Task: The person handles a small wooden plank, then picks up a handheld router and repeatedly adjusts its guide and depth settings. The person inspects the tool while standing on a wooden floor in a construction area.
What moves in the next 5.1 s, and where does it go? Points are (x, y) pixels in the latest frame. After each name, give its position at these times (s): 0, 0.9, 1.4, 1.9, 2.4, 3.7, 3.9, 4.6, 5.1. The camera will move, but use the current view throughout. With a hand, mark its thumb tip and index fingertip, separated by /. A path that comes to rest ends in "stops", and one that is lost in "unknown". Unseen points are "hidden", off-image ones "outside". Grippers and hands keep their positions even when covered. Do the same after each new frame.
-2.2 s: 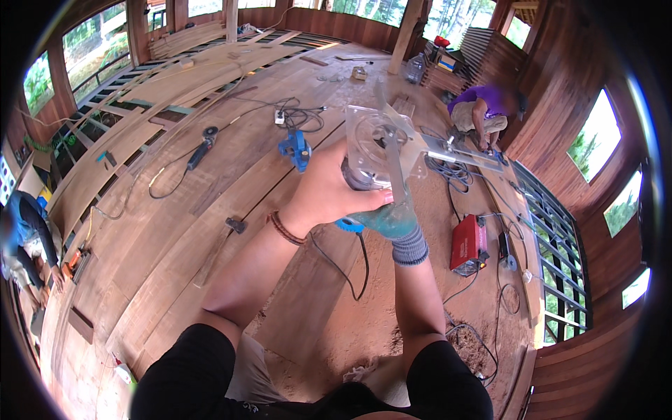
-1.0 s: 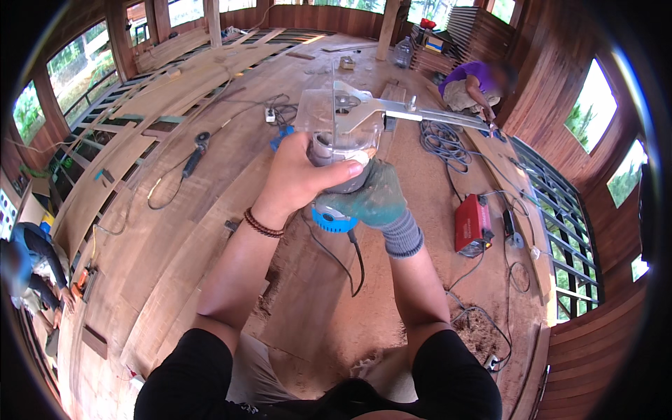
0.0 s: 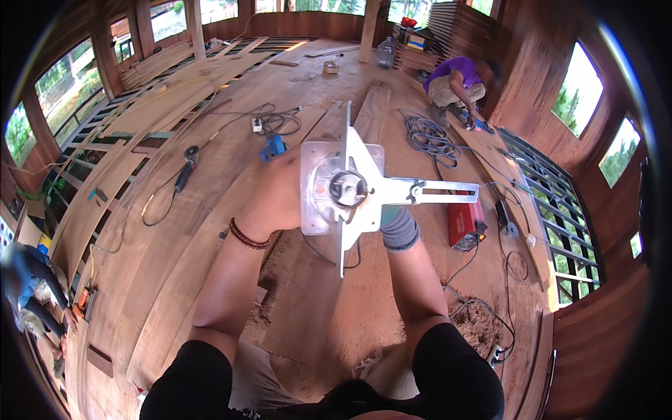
blue and silver trim router with edge guide and cord: (348, 189) (332, 169) (332, 168) (341, 170) (339, 171) (341, 173) (338, 173) (305, 150) (307, 154)
left hand: (338, 203)/(340, 157) (336, 188)/(326, 142) (335, 181)/(324, 138) (346, 188)/(334, 140) (342, 203)/(333, 141) (339, 180)/(328, 142) (335, 181)/(326, 143) (315, 151)/(290, 123) (321, 154)/(292, 119)
right hand: (373, 186)/(342, 177) (386, 159)/(401, 122) (399, 158)/(403, 123) (403, 167)/(405, 131) (400, 180)/(386, 165) (392, 165)/(395, 133) (394, 180)/(403, 132) (311, 207)/(352, 144) (326, 204)/(343, 159)

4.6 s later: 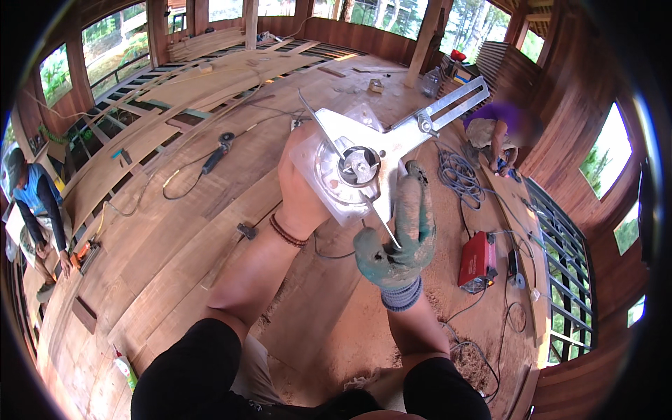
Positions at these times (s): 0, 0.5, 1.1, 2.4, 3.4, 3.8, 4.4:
left hand: (365, 169)/(347, 137) (370, 174)/(351, 134) (376, 178)/(361, 138) (367, 173)/(353, 147) (361, 170)/(344, 148) (367, 168)/(344, 150) (356, 171)/(339, 151)
right hand: (351, 222)/(405, 172) (366, 222)/(395, 184) (372, 224)/(398, 182) (354, 231)/(362, 205) (350, 236)/(357, 212) (350, 236)/(356, 214) (432, 219)/(443, 192)

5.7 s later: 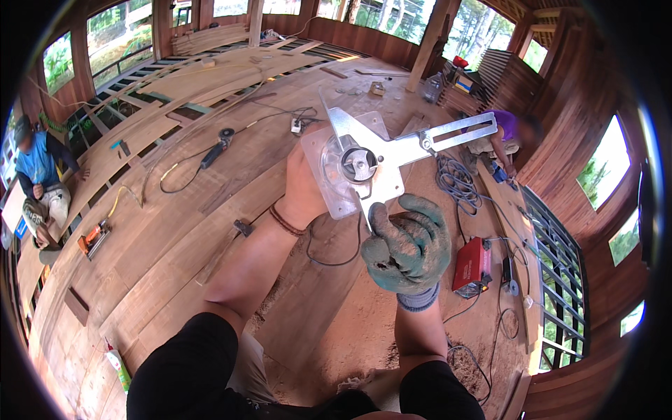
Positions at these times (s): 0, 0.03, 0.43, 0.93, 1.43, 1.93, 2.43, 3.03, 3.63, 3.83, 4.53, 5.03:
blue and silver trim router with edge guide and cord: (358, 164) (358, 164) (356, 155) (355, 157) (355, 158) (356, 159) (365, 163) (375, 174) (378, 183) (378, 184) stops
left hand: (362, 166)/(350, 144) (362, 167)/(350, 144) (365, 162)/(349, 141) (364, 164)/(351, 141) (358, 160)/(345, 140) (355, 161)/(347, 131) (356, 157)/(348, 123) (365, 175)/(362, 136) (371, 192)/(373, 152) (370, 193)/(374, 153) (375, 198)/(376, 154) (370, 210)/(373, 161)
right hand: (358, 245)/(371, 218) (357, 245)/(370, 218) (373, 219)/(371, 210) (372, 219)/(368, 216) (368, 223)/(368, 212) (364, 233)/(366, 213) (401, 222)/(408, 199) (446, 197)/(475, 161) (441, 205)/(441, 170) (442, 205)/(440, 171) (450, 209)/(450, 175) (469, 212)/(467, 175)

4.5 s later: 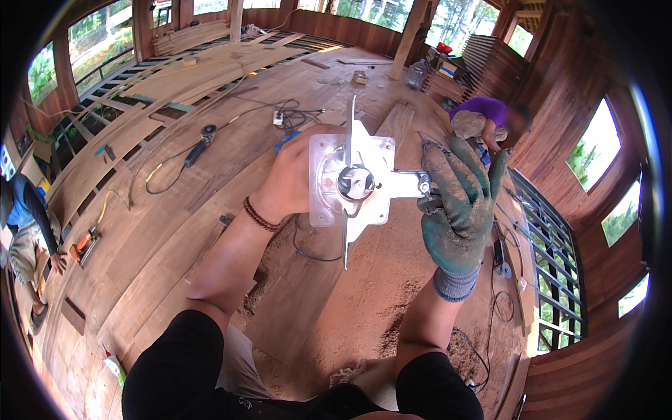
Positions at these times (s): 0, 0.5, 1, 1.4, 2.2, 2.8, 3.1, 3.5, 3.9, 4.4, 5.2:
blue and silver trim router with edge guide and cord: (355, 182) (351, 180) (354, 179) (342, 159) (340, 168) (345, 162) (350, 160) (352, 141) (344, 158) (340, 165) (342, 168)
left hand: (351, 189)/(350, 144) (347, 202)/(348, 152) (349, 194)/(347, 148) (341, 164)/(333, 139) (339, 169)/(337, 136) (347, 164)/(308, 90) (350, 167)/(324, 95) (360, 181)/(338, 100) (368, 165)/(366, 142) (363, 168)/(363, 149) (363, 175)/(363, 142)
right hand: (429, 197)/(426, 161) (450, 199)/(445, 161) (442, 201)/(448, 163) (346, 250)/(347, 224) (343, 256)/(340, 236) (347, 253)/(340, 227) (346, 249)/(343, 224) (363, 216)/(369, 208) (357, 199)/(362, 160) (347, 199)/(348, 168) (341, 205)/(345, 183)

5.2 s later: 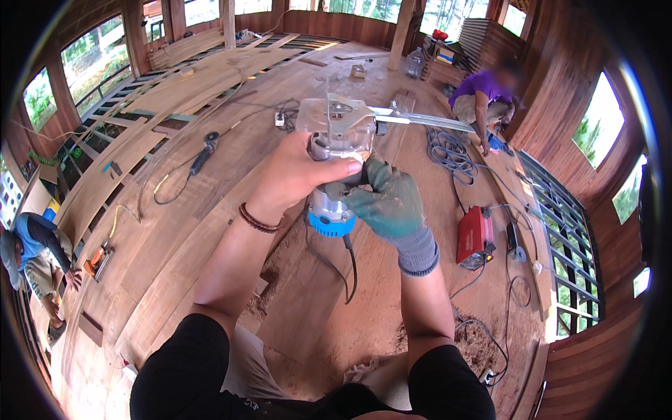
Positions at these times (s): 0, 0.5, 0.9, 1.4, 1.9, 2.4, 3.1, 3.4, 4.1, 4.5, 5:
blue and silver trim router with edge guide and cord: (336, 162) (344, 142) (351, 158) (356, 164) (328, 149) (338, 150) (338, 143) (340, 141) (344, 138) (341, 142) (331, 158)
left hand: (356, 166)/(354, 134) (353, 185)/(333, 117) (357, 187)/(331, 113) (358, 189)/(338, 124) (336, 151)/(305, 119) (337, 153)/(312, 108) (341, 155)/(330, 100) (340, 157)/(330, 99) (341, 164)/(322, 106) (348, 173)/(322, 115) (338, 172)/(325, 136)
right hand: (339, 198)/(341, 176) (422, 194)/(420, 193) (454, 168)/(453, 132) (406, 196)/(440, 129) (334, 250)/(404, 143) (349, 205)/(391, 143) (358, 194)/(391, 140) (363, 190)/(395, 141) (369, 191)/(400, 139) (331, 213)/(385, 150) (313, 232)/(376, 170)

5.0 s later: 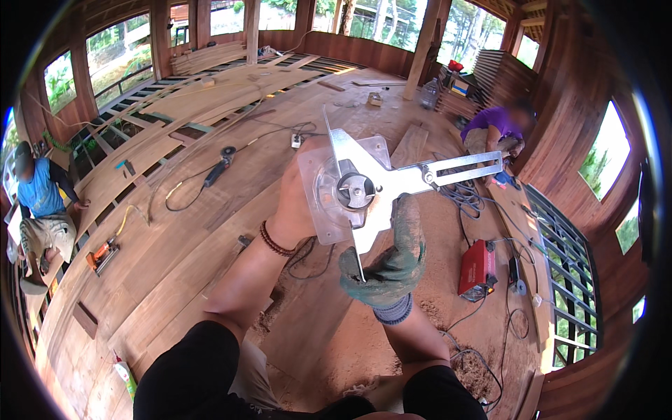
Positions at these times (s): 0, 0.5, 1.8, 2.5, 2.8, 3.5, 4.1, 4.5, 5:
blue and silver trim router with edge guide and cord: (354, 190) (353, 180) (182, 123) (137, 165) (80, 106) outside outside outside outside
left hand: (359, 203)/(349, 167) (355, 197)/(339, 157) (109, 118)/(130, 88) (106, 83)/(118, 97) unknown
right hand: (330, 257)/(396, 205) (348, 242)/(397, 195) (288, 282)/(285, 275) (452, 223)/(438, 222) (428, 125)/(413, 142) (372, 49)/(378, 53) (391, 54)/(387, 67) (384, 29)/(372, 42) outside

